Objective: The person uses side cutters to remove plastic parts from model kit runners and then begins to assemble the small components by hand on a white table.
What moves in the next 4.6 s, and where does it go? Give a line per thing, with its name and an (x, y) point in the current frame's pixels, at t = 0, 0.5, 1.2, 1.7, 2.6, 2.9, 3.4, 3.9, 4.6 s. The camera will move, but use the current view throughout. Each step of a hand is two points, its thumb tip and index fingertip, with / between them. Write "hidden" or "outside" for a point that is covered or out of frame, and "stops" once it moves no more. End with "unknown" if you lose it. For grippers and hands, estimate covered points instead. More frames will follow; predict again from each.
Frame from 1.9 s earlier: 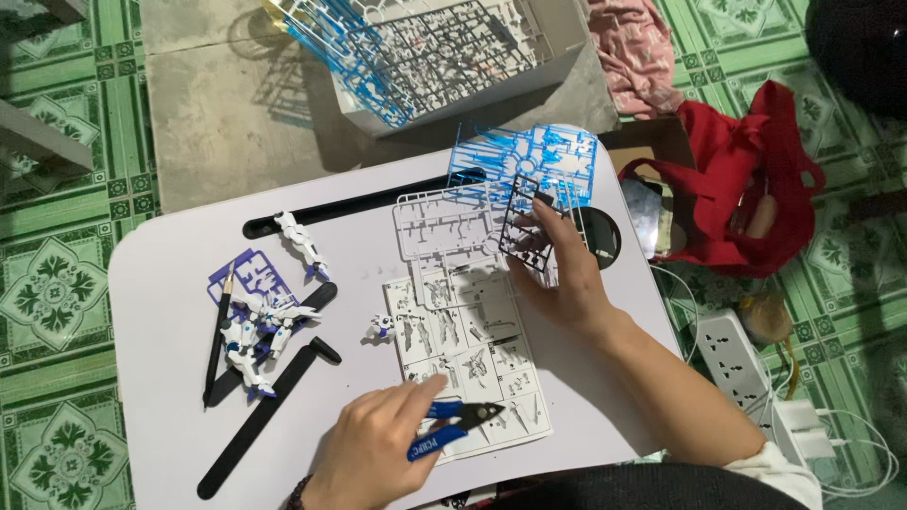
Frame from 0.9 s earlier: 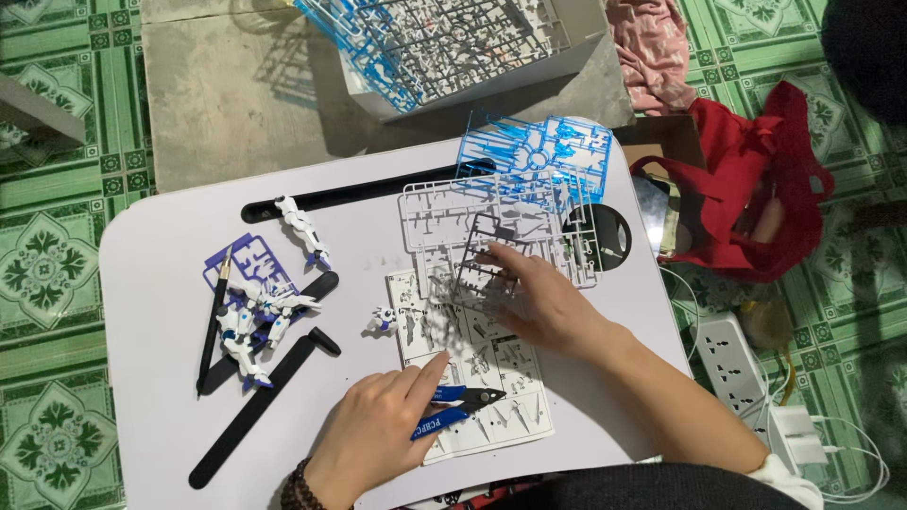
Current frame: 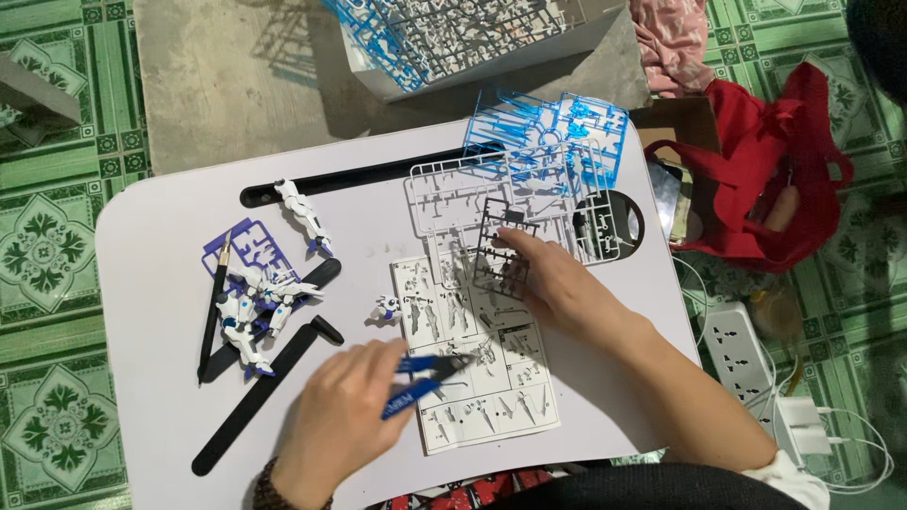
blue-handled side cutters: (422, 378) (349, 318) (356, 327) (363, 324) stops
small dark gray runner: (503, 249) (503, 316) (506, 315) (496, 295) stops
small white and purple model subassembly: (385, 307) (385, 307) (385, 307) (385, 307) (389, 324) (391, 323) (399, 329) (402, 341) (400, 339)
left hand: (418, 398)/(410, 344) (363, 338)/(313, 303) (380, 345)/(325, 322) (396, 343)/(352, 304) (397, 335)/(386, 310) (398, 332)/(391, 311) (409, 342)/(404, 314) (409, 353)/(407, 320) (405, 347)/(400, 326)
right hand: (522, 290)/(501, 233) (494, 353)/(481, 313) (507, 356)/(489, 272) (476, 353)/(471, 328) (462, 344)/(464, 335) (464, 348)/(465, 339) (468, 348)/(473, 345) (462, 348)/(461, 342) (462, 361)/(455, 344)

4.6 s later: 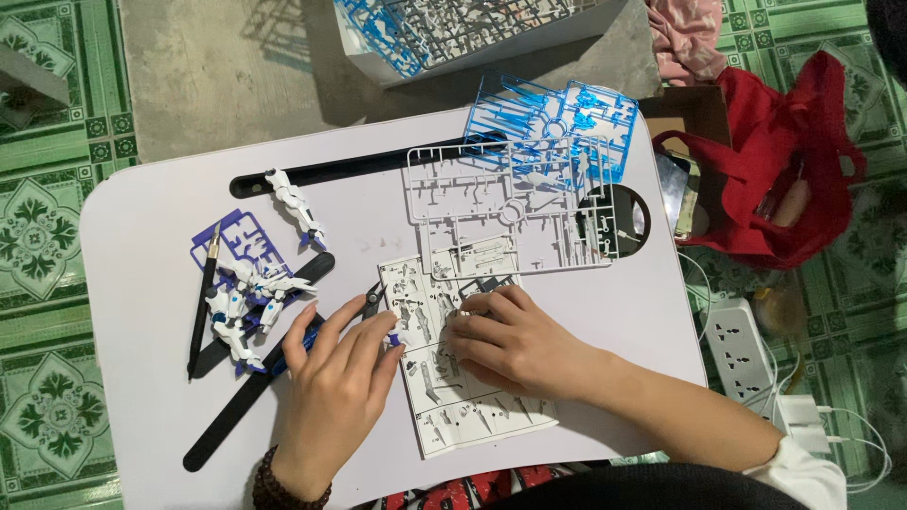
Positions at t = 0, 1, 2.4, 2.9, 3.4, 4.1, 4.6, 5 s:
small white and purple model subassembly: (394, 336) (383, 338) (387, 336) (382, 335) (386, 337) (425, 367) (429, 368) (434, 369)
left hand: (399, 346)/(394, 324) (382, 355)/(388, 323) (391, 341)/(385, 323) (386, 341)/(379, 321) (392, 344)/(385, 331) (428, 373)/(417, 361) (425, 375)/(422, 363) (427, 377)/(426, 362)
right hand: (458, 360)/(451, 343) (460, 353)/(457, 345) (474, 344)/(470, 333) (468, 339)/(465, 342) (477, 340)/(460, 339) (466, 357)/(460, 355) (466, 359)/(461, 357) (467, 362)/(464, 362)

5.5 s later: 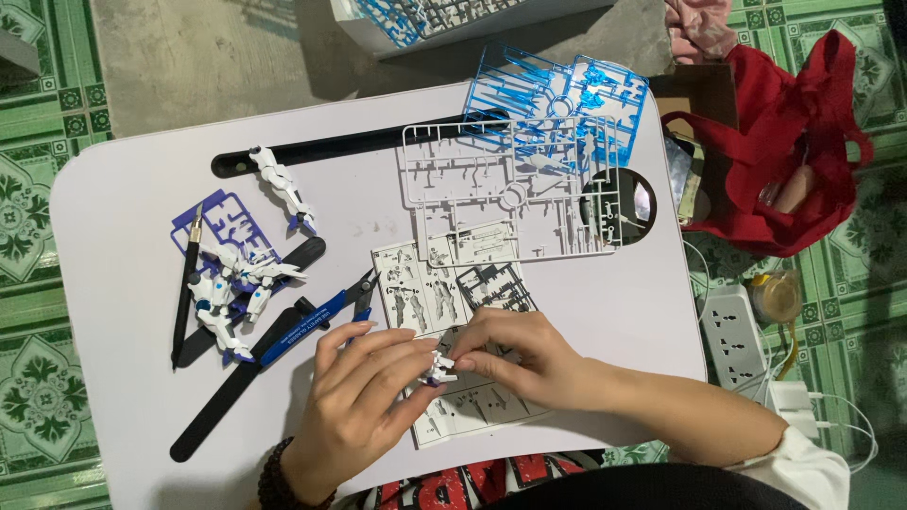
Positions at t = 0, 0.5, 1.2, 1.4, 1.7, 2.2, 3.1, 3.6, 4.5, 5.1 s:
small white and purple model subassembly: (438, 371) (438, 371) (434, 371) (432, 373) (435, 377) (439, 376) (453, 392) (451, 394) (457, 378) (454, 368)
tiny white armor piece: (448, 363) (447, 361) (451, 368) (453, 367) (452, 370) (456, 369) (464, 386) (460, 385) (464, 370) (464, 361)
left hand: (441, 381)/(434, 357) (444, 382)/(434, 355) (433, 380)/(429, 359) (432, 380)/(428, 361) (432, 385)/(431, 367) (433, 381)/(432, 365) (435, 410)/(438, 398) (436, 423)/(441, 398) (446, 383)/(450, 371) (452, 381)/(451, 342)
right hand: (461, 364)/(453, 359) (460, 364)/(457, 360) (463, 366)/(453, 360) (466, 363)/(455, 360) (462, 368)/(449, 365) (465, 366)/(450, 363) (471, 384)/(467, 383) (464, 378)/(463, 379) (463, 365)/(466, 369) (470, 355)/(467, 358)

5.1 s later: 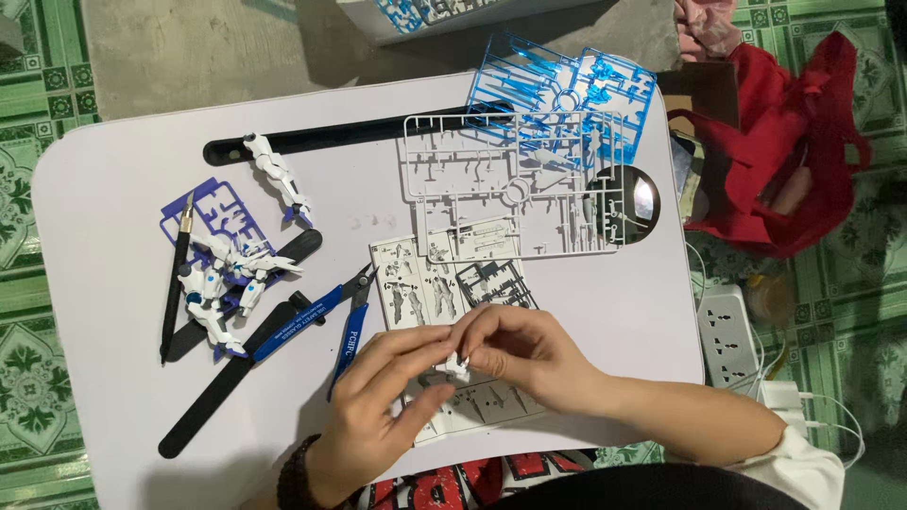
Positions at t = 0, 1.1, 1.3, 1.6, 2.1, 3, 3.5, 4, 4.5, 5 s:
small white and purple model subassembly: (453, 368) (452, 395) (452, 398) (453, 395) (443, 391) (435, 364) (448, 376) (447, 385) (451, 383) (444, 367)
tiny white armor piece: (463, 361) (466, 391) (467, 394) (469, 394) (472, 403) (458, 393) (462, 384) (462, 395) (466, 388) (460, 373)
left hand: (452, 382)/(452, 342) (442, 395)/(447, 372) (443, 400)/(447, 375) (444, 402)/(446, 376) (437, 400)/(434, 379) (428, 378)/(424, 359) (437, 385)/(439, 362) (434, 388)/(439, 370) (443, 390)/(444, 366) (439, 375)/(436, 356)
right hand: (470, 355)/(467, 358) (488, 389)/(473, 395) (490, 393)/(474, 398) (491, 393)/(475, 395) (493, 401)/(480, 404) (489, 384)/(464, 394) (474, 385)/(467, 380) (482, 393)/(466, 385) (483, 386)/(468, 380) (468, 375)/(461, 375)

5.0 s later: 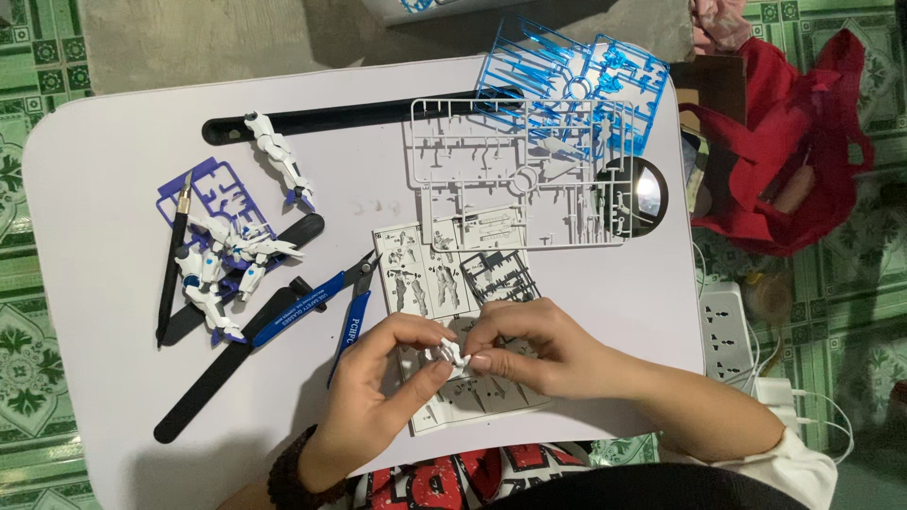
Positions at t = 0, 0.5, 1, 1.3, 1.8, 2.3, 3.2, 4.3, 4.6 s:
small white and purple model subassembly: (449, 356) (434, 343) (434, 336) (442, 342) (450, 351) (456, 381) (454, 395) (454, 363) (456, 358)
tiny white armor piece: (465, 361) (454, 350) (456, 330) (474, 328) (475, 353) (476, 380) (481, 390) (472, 361) (473, 357)
left hand: (444, 363)/(441, 344) (429, 345)/(425, 322) (425, 344)/(435, 321) (455, 372)/(443, 328) (454, 375)/(448, 332) (456, 395)/(457, 361) (466, 414)/(458, 372) (454, 383)/(455, 339) (443, 374)/(450, 335)
right hand: (474, 363)/(466, 363) (465, 354)/(456, 356) (476, 345)/(457, 340) (465, 356)/(461, 340) (480, 360)/(470, 357) (484, 386)/(478, 372) (485, 391)/(481, 379) (473, 360)/(469, 356) (476, 354)/(471, 354)

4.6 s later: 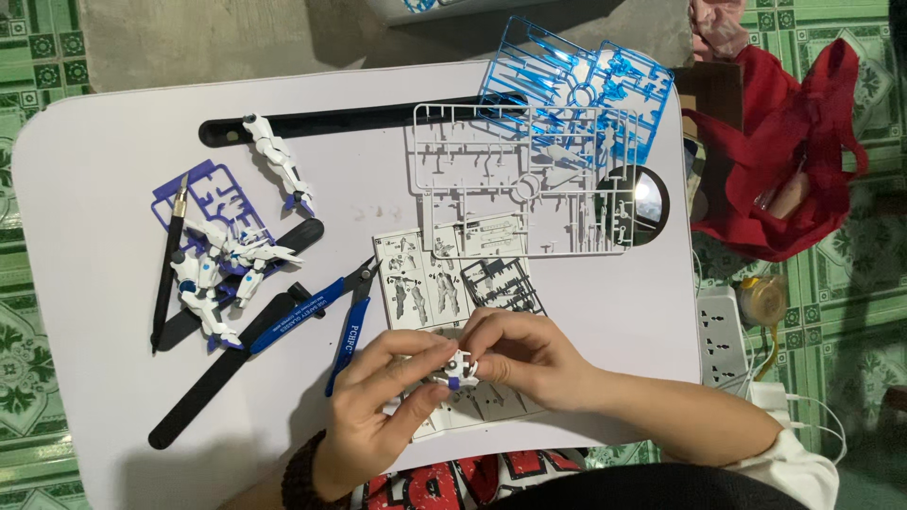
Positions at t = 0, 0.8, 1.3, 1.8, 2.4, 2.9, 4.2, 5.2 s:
small white and purple model subassembly: (456, 370) (453, 372) (447, 369) (436, 369) (415, 312) stops
tiny white armor piece: (473, 367) (468, 369) (462, 369) (483, 363) (523, 275) (502, 329) (468, 330) (454, 360)
tiny dark gray joint piece: hidden hidden hidden hidden hidden hidden (430, 330) (430, 357)
left hand: (443, 385)/(451, 346) (453, 383)/(450, 352) (439, 374)/(447, 352) (427, 379)/(432, 346) (420, 323)/(414, 288) (407, 337)/(398, 338) (403, 354)/(424, 334) (421, 362)/(422, 358)
right hand: (476, 364)/(471, 363) (473, 369)/(468, 370) (469, 370)/(464, 370) (490, 365)/(484, 366) (533, 279)/(523, 272) (511, 332)/(498, 330) (479, 332)/(465, 350) (461, 364)/(453, 380)

